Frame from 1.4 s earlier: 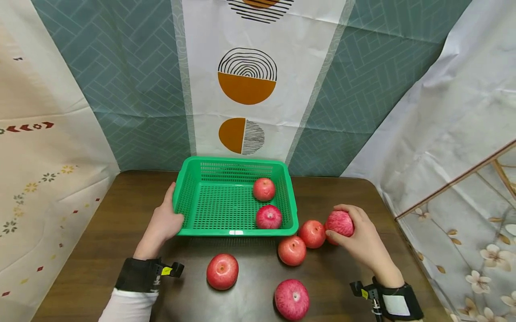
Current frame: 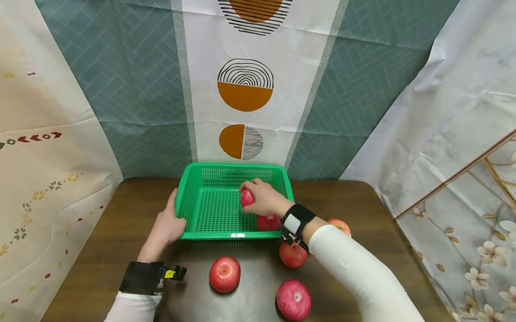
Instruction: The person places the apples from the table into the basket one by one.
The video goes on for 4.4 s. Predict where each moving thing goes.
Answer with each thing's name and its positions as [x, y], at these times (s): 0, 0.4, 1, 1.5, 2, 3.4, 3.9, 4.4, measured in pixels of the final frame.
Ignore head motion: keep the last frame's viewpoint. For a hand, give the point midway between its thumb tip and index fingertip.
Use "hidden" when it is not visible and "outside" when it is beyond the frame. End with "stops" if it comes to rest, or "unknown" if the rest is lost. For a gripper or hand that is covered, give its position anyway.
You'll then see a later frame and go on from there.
pink-red streaked apple: [248, 199] [251, 199] [246, 203] [246, 204] [244, 208] stops
right hand: [239, 201] [241, 201] [237, 205] [238, 207] [238, 213] [239, 214] [239, 209] [241, 206]

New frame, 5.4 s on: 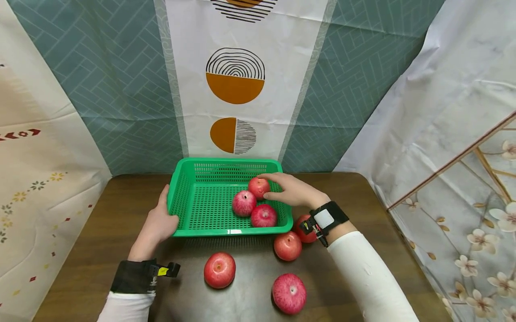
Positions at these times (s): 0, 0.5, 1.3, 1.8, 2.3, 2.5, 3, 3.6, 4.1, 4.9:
right hand: [258, 187] [283, 192] [326, 207] [321, 222] [316, 225] [317, 225] [317, 225] [318, 225] [318, 223] [322, 222]

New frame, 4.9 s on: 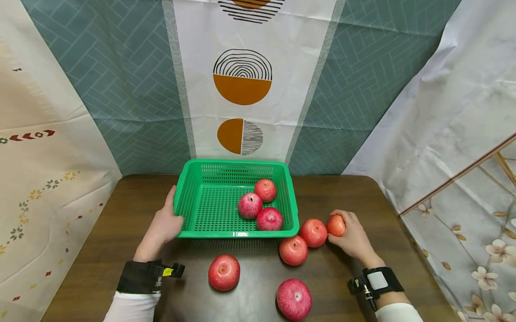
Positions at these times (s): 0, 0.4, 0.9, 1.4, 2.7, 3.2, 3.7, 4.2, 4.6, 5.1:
orange-red apple: [337, 225] [340, 225] [345, 225] [349, 218] [263, 178] [241, 177] [235, 182] [231, 189] [231, 192] [236, 187]
right hand: [329, 226] [332, 224] [336, 224] [341, 214] [256, 179] [234, 177] [226, 185] [223, 193] [224, 192] [236, 185]

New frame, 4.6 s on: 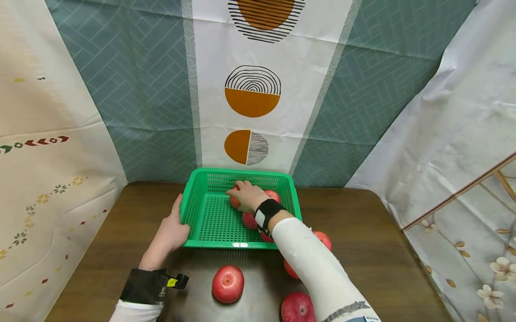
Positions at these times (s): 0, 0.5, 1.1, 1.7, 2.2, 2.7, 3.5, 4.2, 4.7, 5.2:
right hand: [229, 201] [241, 194] [261, 187] [310, 212] [318, 237] [319, 243] [309, 248] stops

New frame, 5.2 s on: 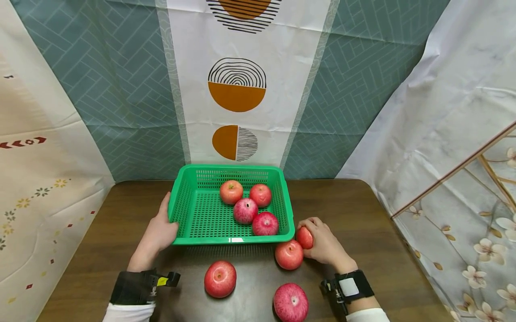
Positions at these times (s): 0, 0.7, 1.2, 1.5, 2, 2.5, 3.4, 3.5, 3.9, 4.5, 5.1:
red apple: [306, 237] [309, 236] [311, 233] [312, 232] [317, 229] [319, 212] [233, 218] [228, 220] [222, 222] stops
right hand: [297, 241] [301, 239] [304, 234] [305, 233] [310, 229] [312, 209] [221, 215] [218, 217] [212, 223] [209, 229] [210, 229]

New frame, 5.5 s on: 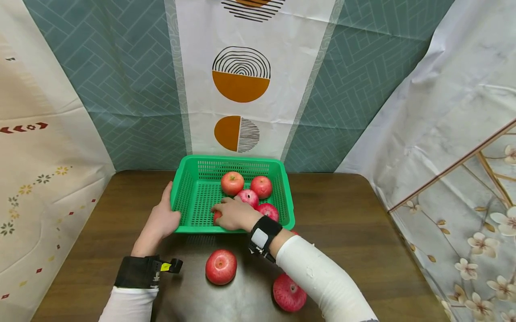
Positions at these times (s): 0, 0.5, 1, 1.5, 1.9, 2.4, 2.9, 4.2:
right hand: [210, 217] [211, 212] [235, 201] [282, 197] [297, 227] [292, 253] [281, 285] [275, 298]

